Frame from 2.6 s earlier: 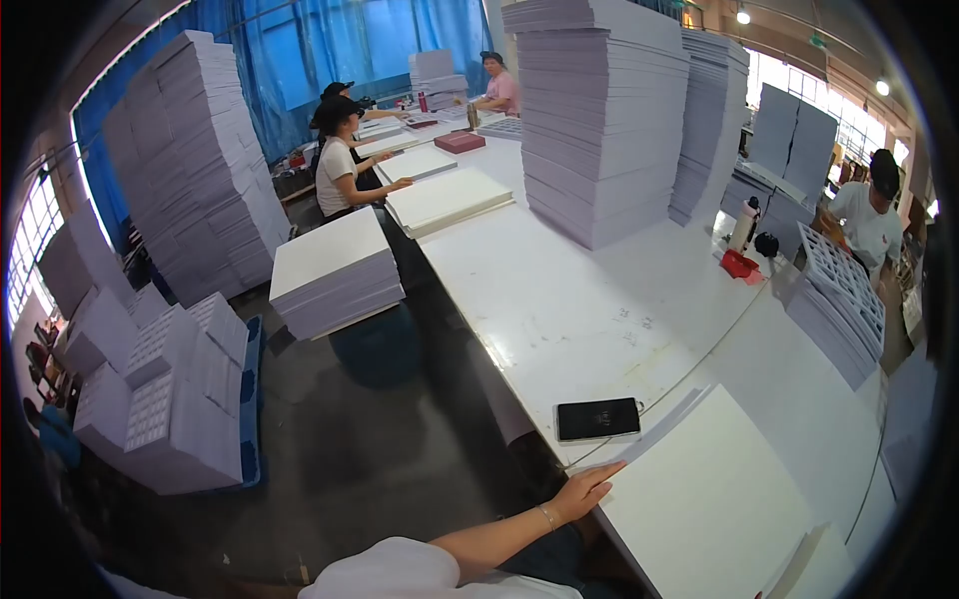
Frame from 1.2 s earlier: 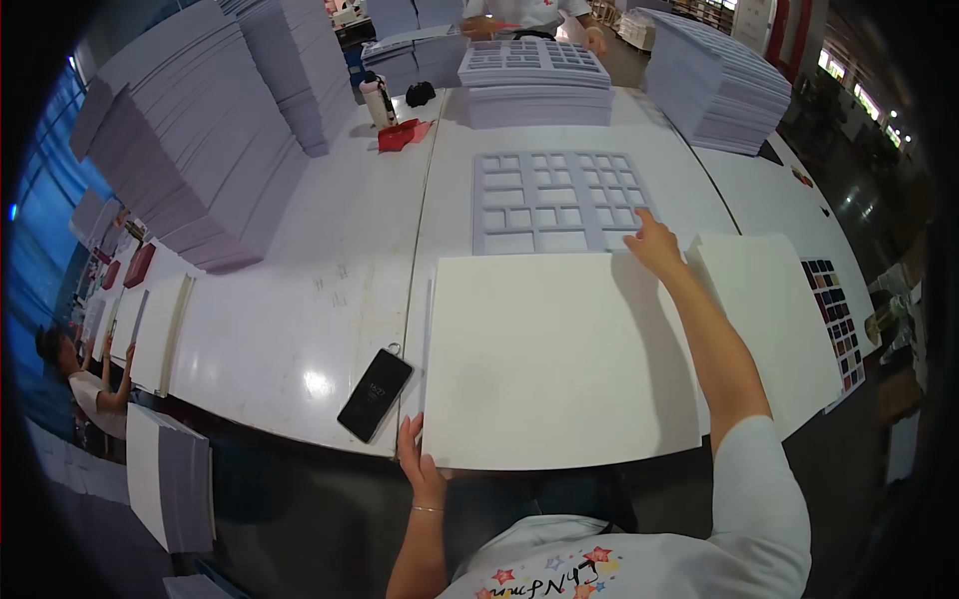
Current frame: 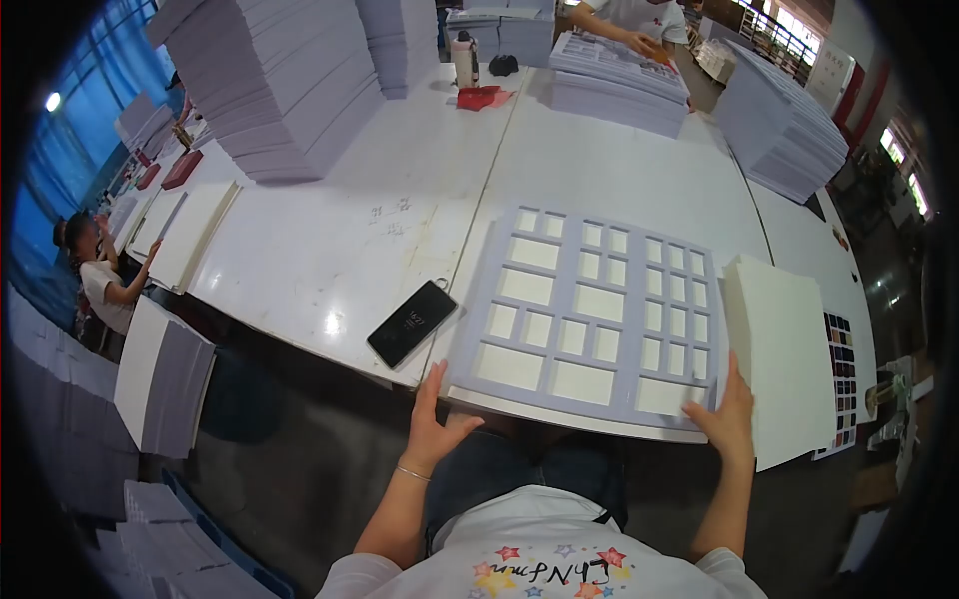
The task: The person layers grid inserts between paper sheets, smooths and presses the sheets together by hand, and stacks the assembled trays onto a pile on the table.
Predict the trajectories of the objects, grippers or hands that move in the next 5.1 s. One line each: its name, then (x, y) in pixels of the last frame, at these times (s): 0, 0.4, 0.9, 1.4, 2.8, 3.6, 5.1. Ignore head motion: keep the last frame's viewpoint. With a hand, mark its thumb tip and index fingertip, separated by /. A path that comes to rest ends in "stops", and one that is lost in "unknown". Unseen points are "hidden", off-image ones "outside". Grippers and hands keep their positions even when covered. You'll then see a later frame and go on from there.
large white paper sheet: (785, 356) (785, 356) (788, 360) (801, 366) (551, 332) (569, 326) (647, 344)
left hand: (481, 418)/(437, 364) (476, 399)/(448, 370) (465, 402)/(442, 372) (458, 403)/(433, 371) (469, 402)/(439, 370) (468, 401)/(458, 380) (463, 384)/(463, 367)
right hand: (685, 412)/(730, 355) (693, 451)/(723, 388) (783, 429)/(810, 448) (789, 439)/(814, 450) (725, 366)/(739, 336) (726, 373)/(741, 342) (722, 374)/(738, 341)

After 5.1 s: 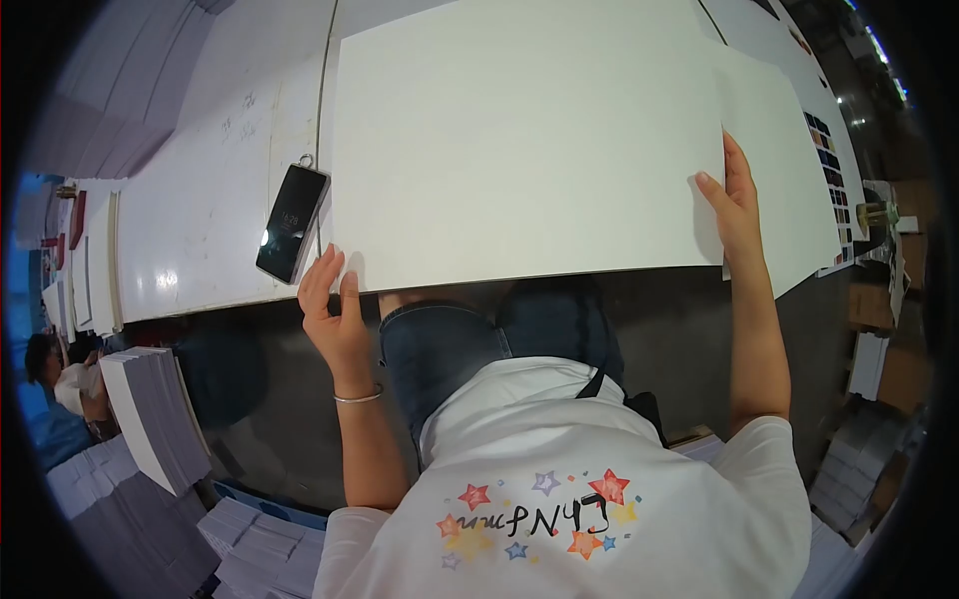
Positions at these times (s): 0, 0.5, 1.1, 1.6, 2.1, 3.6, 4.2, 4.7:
large white paper sheet: (532, 142) (525, 149) (512, 148) (526, 152) (525, 147) (524, 121) (545, 133) (507, 144)
left hand: (351, 274)/(341, 254) (349, 275)/(341, 255) (347, 273)/(344, 248) (390, 286)/(353, 249) (391, 286)/(355, 248) (402, 100)/(361, 86) unknown
right hand: (699, 174)/(712, 130) (686, 179)/(697, 136) (675, 182)/(691, 143) (674, 182)/(681, 143) (672, 185)/(684, 144) (680, 192)/(692, 150) (677, 193)/(690, 140) (549, 67)/(556, 34)

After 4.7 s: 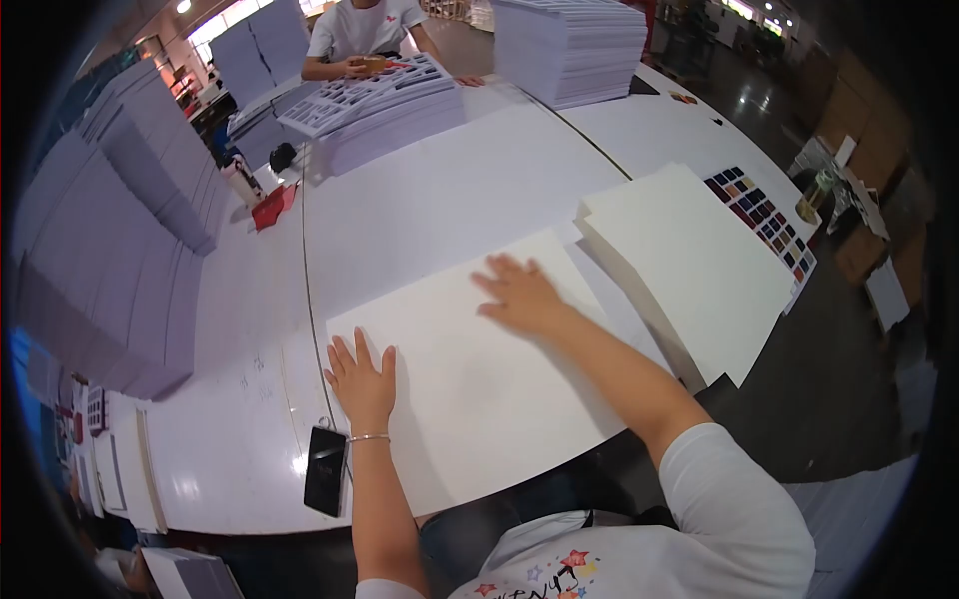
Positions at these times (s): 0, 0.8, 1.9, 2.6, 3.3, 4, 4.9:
lavender grid insert: hidden hidden hidden hidden hidden (421, 216) (361, 155)
left hand: (392, 351)/(353, 333) (433, 475)/(397, 445) (409, 514)/(391, 502) (398, 506)/(360, 494) (399, 508)/(383, 494) stops
right hand: (483, 310)/(480, 273) (519, 278)/(523, 241) (606, 437)/(573, 423) (407, 391)/(384, 363) (343, 337)/(336, 317) (496, 291)/(496, 255) (472, 184)/(462, 167)

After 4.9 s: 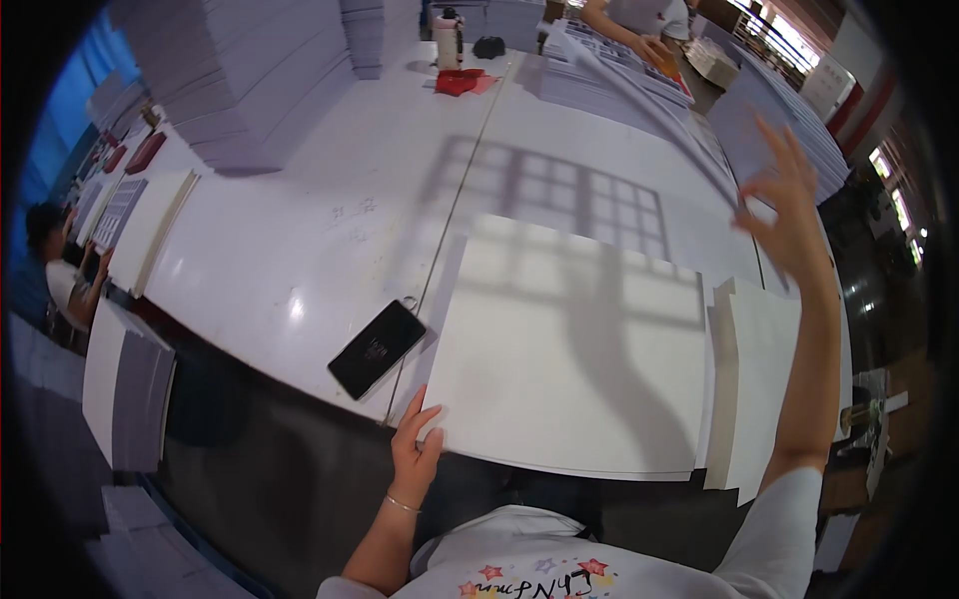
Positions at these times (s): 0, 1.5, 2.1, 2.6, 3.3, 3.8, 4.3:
lavender grid insert: (652, 117) (569, 342) (569, 342) hidden hidden hidden hidden
large white paper sheet: (764, 382) (765, 397) (753, 382) (589, 321) (584, 338) (587, 336) (595, 345)
left hand: (439, 432)/(437, 408) (451, 450)/(403, 407) (438, 444)/(396, 404) (434, 450)/(382, 413) (438, 448)/(397, 411) (439, 450)/(424, 429) (436, 446)/(425, 429)
right hand: (737, 223)/(742, 207) (760, 466)/(774, 483) (778, 450)/(782, 442) (730, 391)/(747, 357) (720, 393)/(735, 359) (719, 397)/(734, 364) (718, 405)/(735, 373)

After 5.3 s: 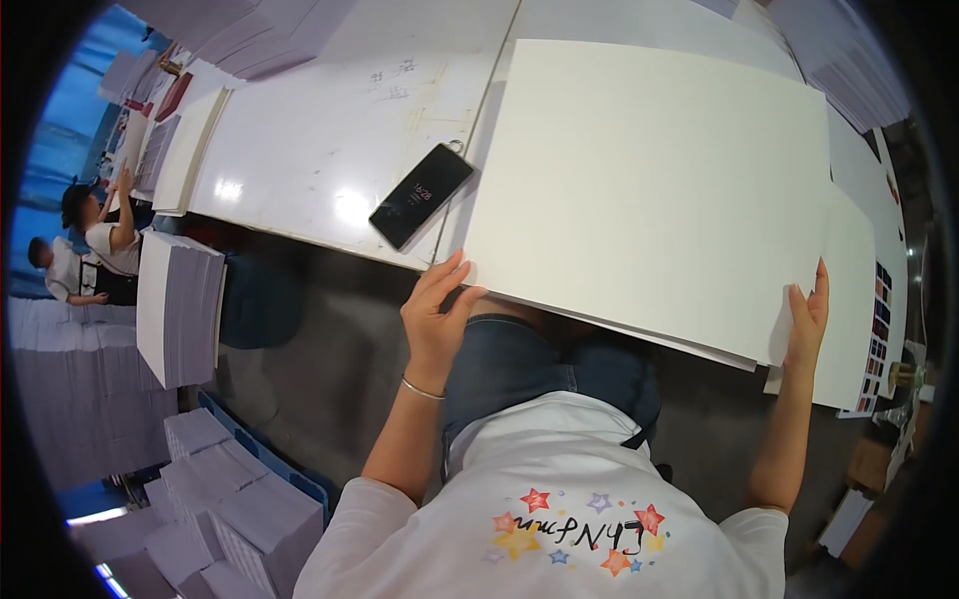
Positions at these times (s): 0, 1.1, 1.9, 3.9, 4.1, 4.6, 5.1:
large white paper sheet: (656, 195) (674, 208) (682, 218) (628, 197) (643, 187) stops
right hand: (793, 285)/(809, 254) (778, 283)/(797, 249) (763, 284)/(784, 252) (774, 258)/(783, 239) (776, 202)/(785, 188) (755, 169)/(769, 169) (744, 147)/(766, 137)

